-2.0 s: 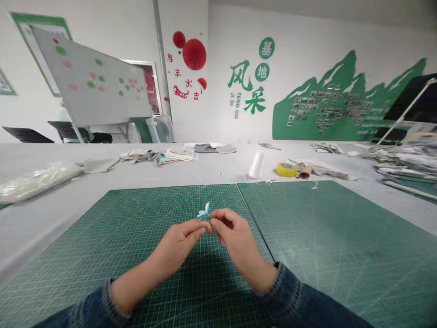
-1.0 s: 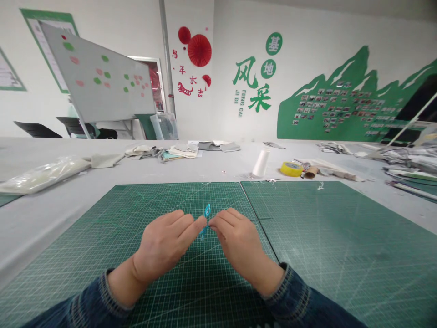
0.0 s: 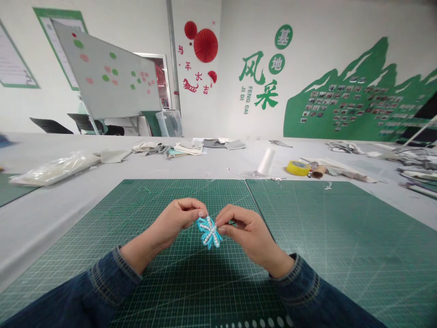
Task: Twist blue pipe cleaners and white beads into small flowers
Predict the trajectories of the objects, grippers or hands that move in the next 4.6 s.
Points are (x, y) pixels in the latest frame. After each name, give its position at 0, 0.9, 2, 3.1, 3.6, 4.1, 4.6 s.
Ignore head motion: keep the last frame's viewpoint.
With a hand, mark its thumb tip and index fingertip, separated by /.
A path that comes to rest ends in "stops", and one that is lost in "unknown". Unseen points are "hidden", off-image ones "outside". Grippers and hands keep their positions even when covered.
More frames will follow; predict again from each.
blue and white flower on a wire stem: (210, 232) (222, 203) (206, 236) (227, 200) stops
left hand: (206, 212)/(204, 217) (215, 226)/(221, 222) (205, 211)/(205, 215) (213, 215)/(210, 220) (216, 215)/(212, 220) (220, 217)/(214, 221) (216, 212)/(211, 217)
right hand: (217, 227)/(218, 230) (229, 208)/(228, 210) (216, 229)/(213, 235) (231, 208)/(233, 208) (232, 208)/(232, 202) stops

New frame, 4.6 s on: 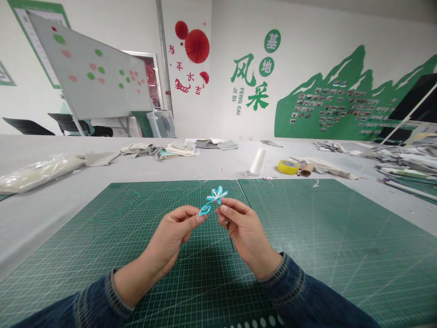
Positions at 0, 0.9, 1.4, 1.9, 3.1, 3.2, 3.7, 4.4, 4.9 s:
blue and white flower on a wire stem: (216, 199) (212, 205) (201, 216) (194, 237) (219, 199) (219, 200) stops
left hand: (206, 215)/(201, 220) (199, 227)/(207, 221) (191, 221)/(200, 217) (193, 220)/(195, 222) (204, 218)/(203, 222) (205, 218)/(203, 223) (201, 224)/(206, 223) (199, 220)/(202, 219) (198, 213)/(197, 216)
right hand: (221, 208)/(222, 201) (223, 210)/(217, 207) (212, 225)/(204, 229) (208, 234)/(204, 240) (224, 206)/(226, 199) (226, 205)/(225, 201) (229, 206)/(222, 207) (228, 207)/(223, 207) (223, 208)/(223, 207)

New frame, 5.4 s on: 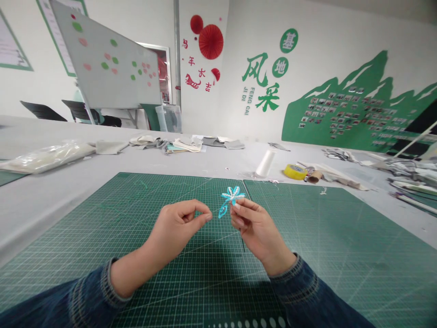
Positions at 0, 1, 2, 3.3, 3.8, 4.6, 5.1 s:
blue and white flower on a wire stem: (232, 198) (226, 201) (226, 199) (198, 234) (197, 235) (218, 209) (221, 202)
left hand: (209, 215)/(208, 220) (207, 218)/(208, 222) (206, 220)/(209, 223) (199, 208)/(199, 211) (199, 207)/(197, 210) (212, 223)/(210, 225) (217, 226)/(209, 228)
right hand: (234, 206)/(234, 208) (228, 208)/(231, 210) (229, 207)/(231, 208) (211, 228)/(204, 233) (211, 231)/(203, 236) (222, 213)/(223, 211) (227, 209)/(228, 206)

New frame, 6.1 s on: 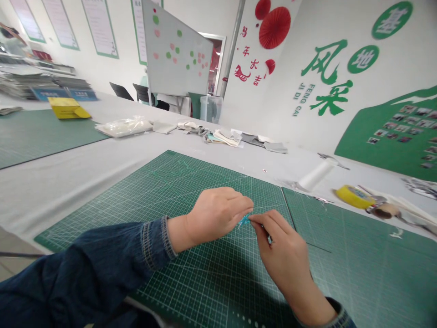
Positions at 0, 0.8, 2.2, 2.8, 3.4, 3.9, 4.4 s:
blue and white flower on a wire stem: (244, 220) (246, 220) (257, 210) (240, 224) (254, 213) (264, 208) (259, 208)
left hand: (250, 209)/(250, 211) (245, 220)/(248, 221) (255, 226)/(256, 225) (249, 206)/(248, 208) (255, 221)/(252, 223) (266, 227)/(256, 229) (263, 232)/(257, 236)
right hand: (256, 223)/(249, 221) (262, 225)/(252, 223) (268, 217)/(263, 216) (255, 224)/(248, 226) (269, 220)/(263, 219) (269, 214)/(268, 213) (269, 216)/(266, 215)

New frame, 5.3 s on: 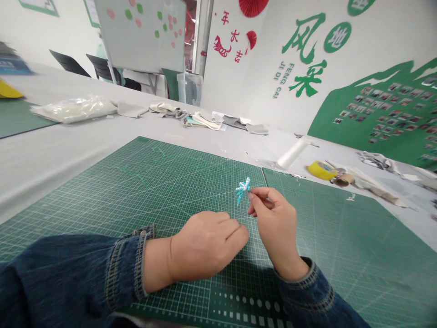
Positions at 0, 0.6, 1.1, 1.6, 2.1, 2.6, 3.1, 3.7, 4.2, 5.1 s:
blue and white flower on a wire stem: (243, 189) (260, 181) (252, 183) (258, 182) (237, 189) (234, 191) (237, 189) (242, 187) (244, 186) (240, 187)
left hand: (237, 238)/(237, 241) (236, 211)/(234, 222) (196, 165)/(194, 168) (159, 144)/(149, 153) (234, 209)/(224, 204) (223, 191)/(218, 195) (230, 209)/(229, 193) (212, 182)/(212, 182) (209, 161)/(214, 195) (202, 159)/(227, 158)
right hand: (250, 193)/(249, 193) (268, 188)/(264, 185) (260, 191)/(256, 190) (264, 189)/(261, 187) (244, 197)/(241, 196) (237, 198)/(236, 198) (241, 196)/(240, 196) (246, 194)/(244, 193) (247, 194)/(246, 194) (243, 195)/(242, 195)

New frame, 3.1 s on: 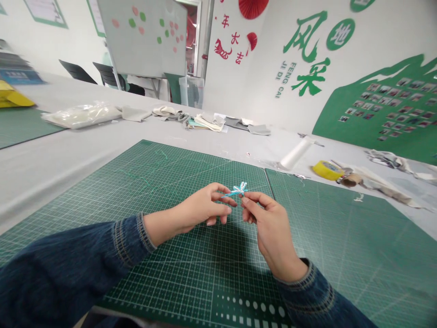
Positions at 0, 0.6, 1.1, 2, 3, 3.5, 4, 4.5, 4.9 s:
blue and white flower on a wire stem: (238, 190) (243, 188) (245, 188) (242, 189) (246, 186) (236, 194) (222, 210) (223, 208) (239, 191)
left hand: (231, 211)/(231, 195) (213, 184)/(213, 184) (210, 164)/(215, 197) (202, 162)/(227, 160) (231, 200)/(228, 207) (232, 209)/(236, 208) (229, 194)/(229, 197) (226, 196)/(226, 199) (236, 205)/(232, 208)
right hand: (242, 197)/(241, 197) (247, 195)/(246, 195) (249, 196)/(248, 196) (244, 197)/(244, 196) (252, 194)/(250, 193) (247, 200)/(241, 201) (236, 209)/(230, 213) (238, 209)/(230, 211) (248, 198)/(246, 200)

